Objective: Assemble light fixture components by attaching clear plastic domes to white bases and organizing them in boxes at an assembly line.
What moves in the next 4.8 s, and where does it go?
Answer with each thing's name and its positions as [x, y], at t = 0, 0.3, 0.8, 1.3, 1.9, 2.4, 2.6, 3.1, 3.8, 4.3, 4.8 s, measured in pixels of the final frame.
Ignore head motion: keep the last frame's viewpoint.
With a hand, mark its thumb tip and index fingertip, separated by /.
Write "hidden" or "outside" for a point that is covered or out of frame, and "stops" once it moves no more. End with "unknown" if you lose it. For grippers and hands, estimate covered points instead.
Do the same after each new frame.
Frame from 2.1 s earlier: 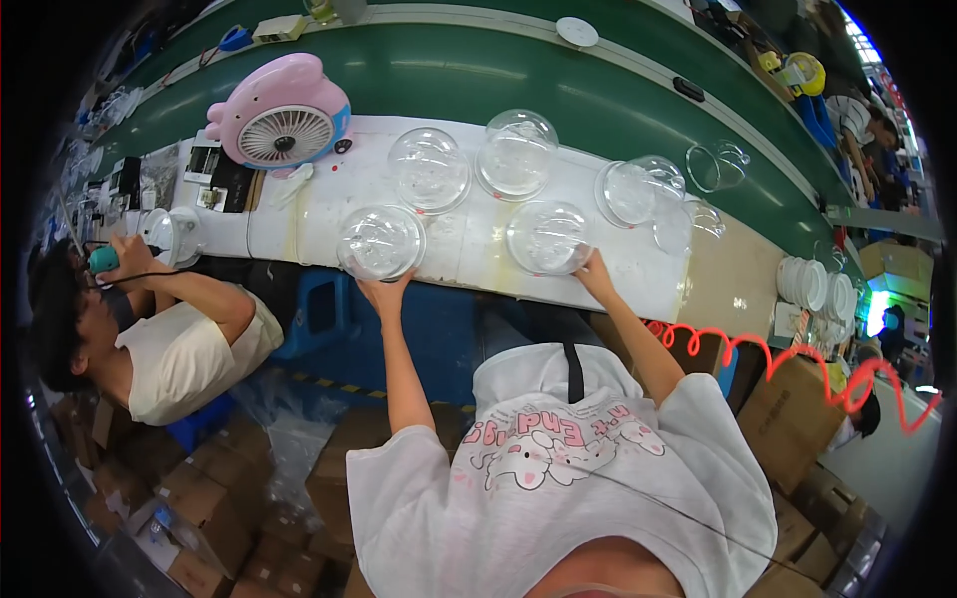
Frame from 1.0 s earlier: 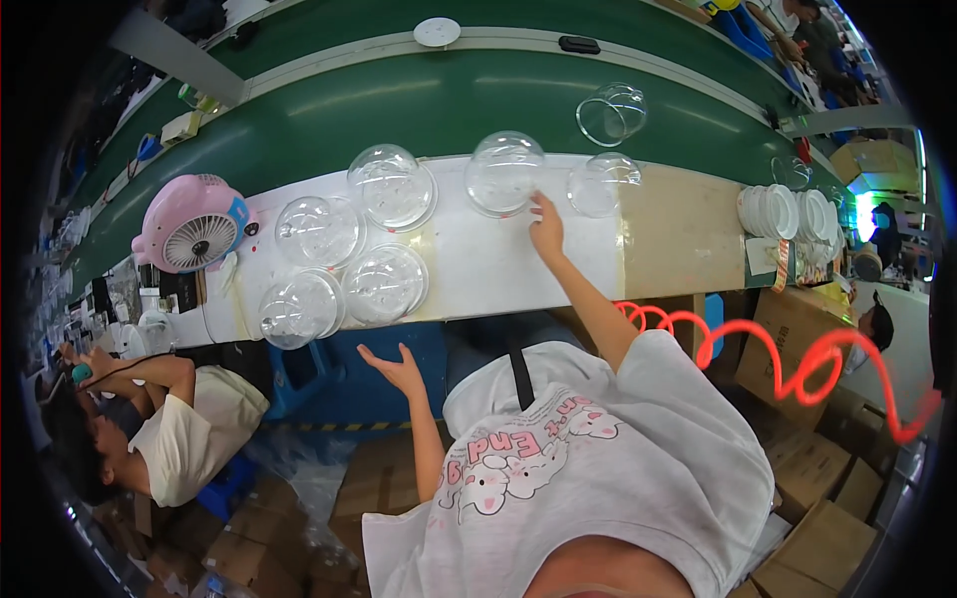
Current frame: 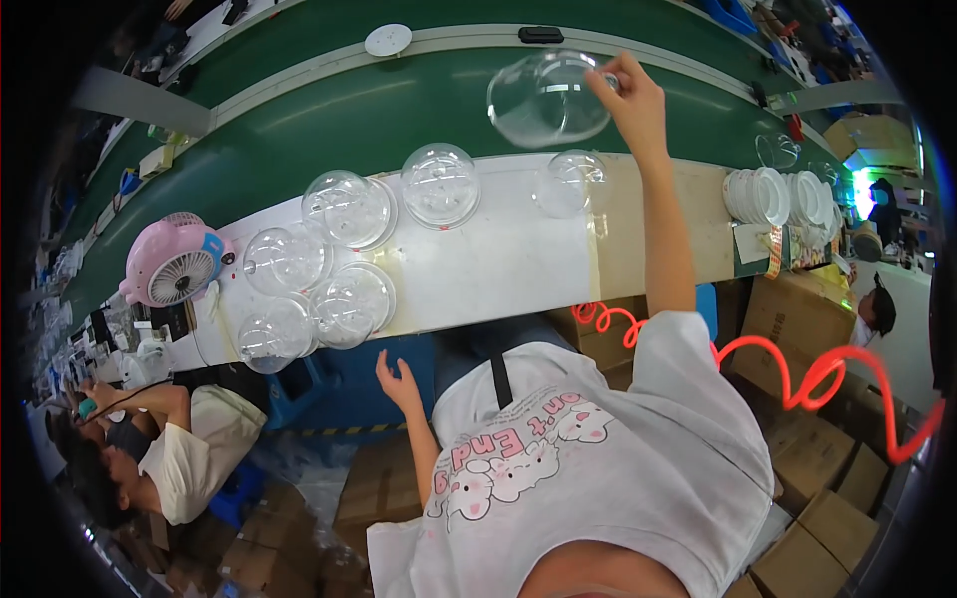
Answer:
clear plastic dome: [549, 99] [542, 230] [510, 233] stops
blue air gun with red coiled hose: hidden hidden hidden [581, 309] [581, 309] [574, 297] [577, 313] [610, 354] [654, 215] [649, 238] [649, 238]
empty cardboard box: [606, 332] [606, 332] [606, 332] [606, 332] [615, 339] [609, 327] [613, 333] [610, 397] [610, 432] [619, 434] [608, 400]
left hand: [400, 361]/[383, 351] [411, 335]/[404, 324] [439, 323]/[438, 308] [477, 336]/[476, 322] [572, 329]/[590, 318] [553, 287]/[548, 280] [567, 299]/[570, 291] [610, 300]/[608, 299] [593, 209]/[586, 208] [604, 261]/[610, 251] [545, 346]/[536, 325]
right hand: [587, 80]/[605, 82] [546, 191]/[557, 179] [501, 222]/[521, 198] [497, 386]/[496, 376] [587, 419]/[583, 426] [573, 406]/[581, 417] [582, 416]/[584, 413] [584, 482]/[581, 475] [551, 506]/[546, 498] [560, 509]/[557, 502] [580, 485]/[571, 481]

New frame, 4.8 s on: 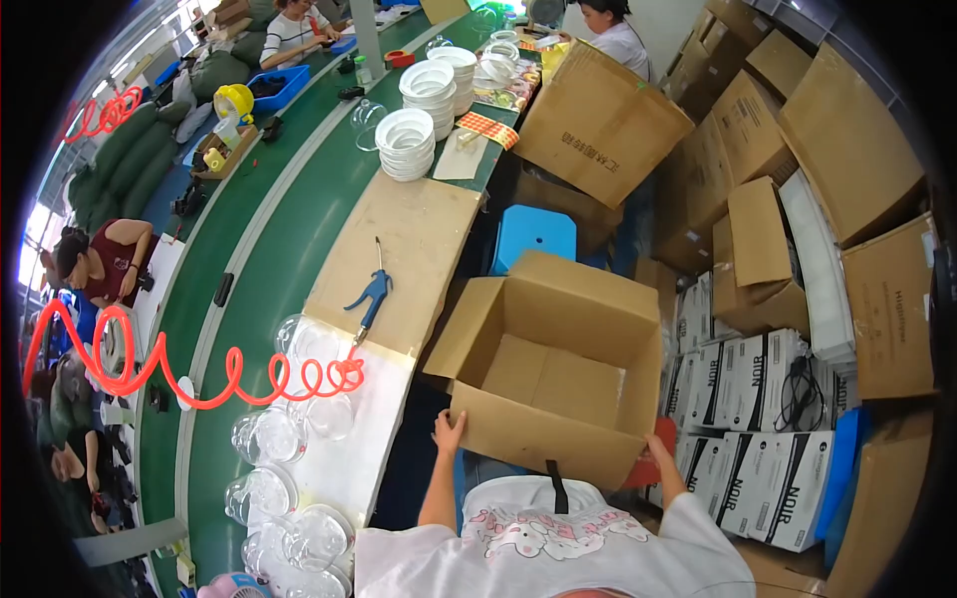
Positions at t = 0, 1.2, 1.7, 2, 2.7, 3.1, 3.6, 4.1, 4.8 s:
empty cardboard box: [556, 371] [544, 368] [551, 397] [531, 387] [531, 380] [558, 385] [550, 397] [552, 393] [487, 456]
left hand: [464, 414]/[448, 410] [508, 414]/[502, 396] [492, 451]/[493, 431] [472, 441]/[464, 422] [410, 444]/[403, 437] [456, 473]/[453, 454] [469, 452]/[466, 451] [474, 386]/[446, 370] [405, 482]/[380, 477]
right hand: [641, 430]/[635, 435] [632, 436]/[638, 433] [656, 476]/[651, 478] [578, 492]/[598, 466] [613, 400]/[638, 383] [614, 386]/[628, 368] [626, 387]/[623, 379] [610, 429]/[623, 411] [556, 475]/[569, 470]

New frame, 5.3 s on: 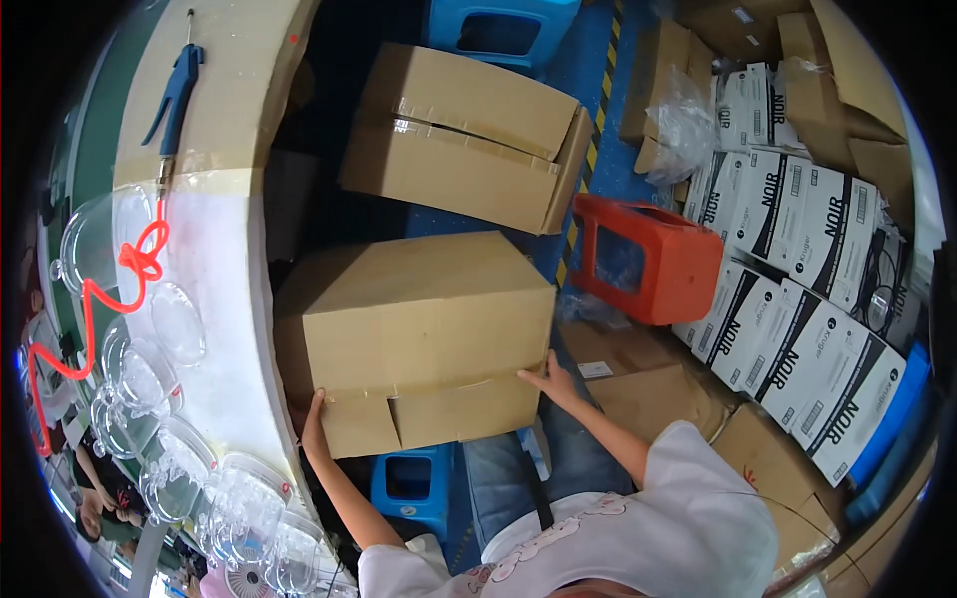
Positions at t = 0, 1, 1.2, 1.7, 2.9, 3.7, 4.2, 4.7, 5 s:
empty cardboard box: [416, 344] [457, 257] [457, 257] [457, 257] [457, 257] [457, 257] [457, 257] hidden hidden
cardboard box of plastic parts: [467, 141] [467, 141] [474, 150] [470, 157] [505, 172] [607, 162] [615, 169] [492, 247] [503, 256]
left hand: [314, 395]/[310, 385] [378, 205]/[338, 196] [364, 141]/[332, 141] [376, 117]/[361, 122] [447, 152]/[432, 131] [517, 104]/[522, 78] [498, 229]/[508, 144] [332, 381]/[319, 340] [417, 346]/[398, 316]
right hand: [521, 374]/[541, 351] [588, 226]/[584, 240] [586, 210]/[577, 228] [624, 220]/[623, 220] [636, 171]/[646, 178] [783, 248]/[785, 249] [824, 288]/[827, 291] [701, 268]/[707, 265] [688, 304]/[701, 304]

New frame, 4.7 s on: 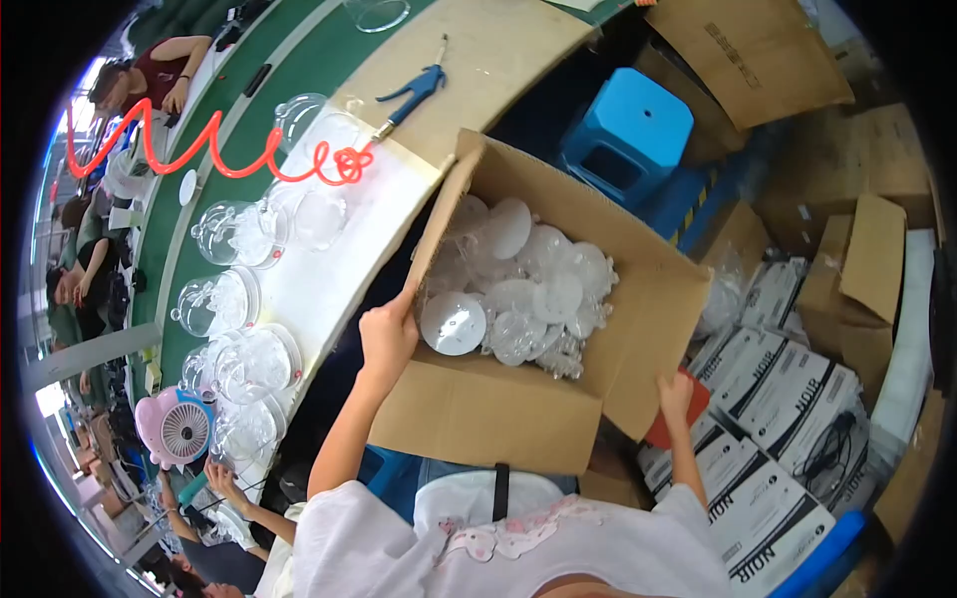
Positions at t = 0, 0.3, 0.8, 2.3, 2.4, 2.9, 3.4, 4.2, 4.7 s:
cardboard box of plastic parts: [523, 306] [522, 317] [518, 296] [598, 261] [564, 260] [577, 236] [563, 229] [556, 241] [559, 245]
left hand: [405, 310]/[415, 283] [454, 331]/[455, 305] [392, 389]/[360, 394] [537, 279]/[502, 246] [529, 271]/[516, 230] [444, 196]/[436, 193] [463, 206]/[467, 224] [448, 222]/[418, 224] [502, 292]/[470, 277]
right hand: [659, 373]/[665, 375] [640, 397]/[651, 404] [643, 245]/[650, 222] [677, 236]/[692, 224] [660, 246]/[678, 222] [640, 209]/[664, 183] [573, 88]/[583, 82] [643, 205]/[665, 173] [657, 229]/[657, 213]

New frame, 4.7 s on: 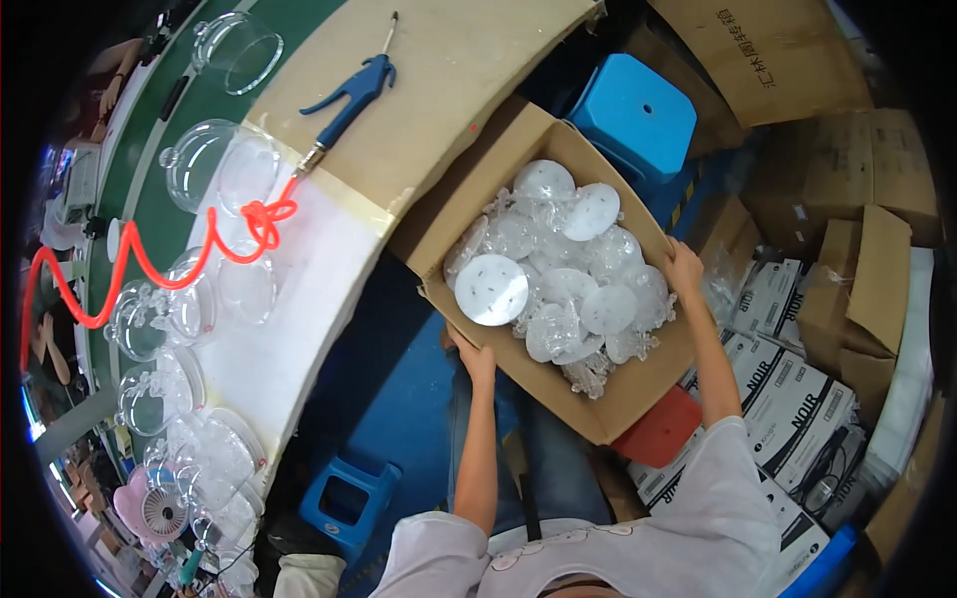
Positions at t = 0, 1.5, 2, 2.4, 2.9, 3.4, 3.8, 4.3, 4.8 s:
clear dome on white base: [224, 516] [224, 516] [224, 516] [224, 516] [224, 516] [249, 479] [248, 487] [225, 502] [206, 514]
clear dome on white base: [214, 453] [214, 453] [214, 453] [214, 453] [214, 453] [218, 460] [221, 467] [233, 464] [230, 492]
cardboard box of plastic parts: [553, 277] [386, 307] stops
left hand: [488, 335]/[449, 317] [352, 563]/[345, 553] unknown
right hand: [665, 254]/[666, 235] outside [486, 520]/[484, 511] [438, 493]/[433, 483] [305, 418]/[294, 408] [266, 428]/[220, 395] [262, 431]/[232, 410] [281, 435]/[246, 411] [273, 458]/[237, 436]

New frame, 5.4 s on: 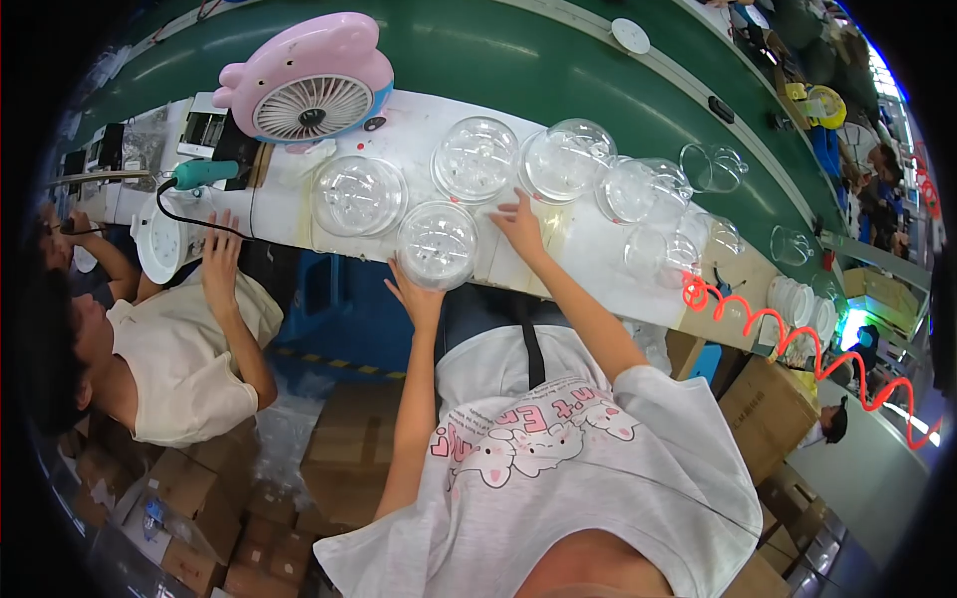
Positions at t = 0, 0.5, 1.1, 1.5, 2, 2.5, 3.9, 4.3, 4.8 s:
clear dome on white base: [477, 160] [457, 139] stops
clear dome on white base: [568, 160] [568, 160] [568, 160] [555, 159] [549, 152] stops
clear dome on white base: [643, 193] [643, 193] [643, 193] [643, 193] [643, 193] [644, 191] [540, 239] stops
clear plastic dome: [713, 167] [713, 167] [713, 167] [713, 167] [713, 167] [713, 167] [650, 134] [636, 173] [641, 189]
left hand: [448, 276]/[401, 255] [453, 270]/[403, 249] [480, 288]/[449, 274] [505, 279]/[489, 257] [576, 250]/[563, 210] [614, 226]/[592, 173] [513, 298]/[482, 279] [540, 311]/[525, 282] [579, 300]/[579, 271]
right hand: [487, 219]/[514, 189] [469, 183]/[502, 151] [542, 259]/[554, 240] [538, 206]/[567, 180] [635, 242]/[636, 226] [657, 190]/[655, 178] [687, 129]/[700, 127] [669, 173]/[679, 163] [655, 231]/[665, 216]

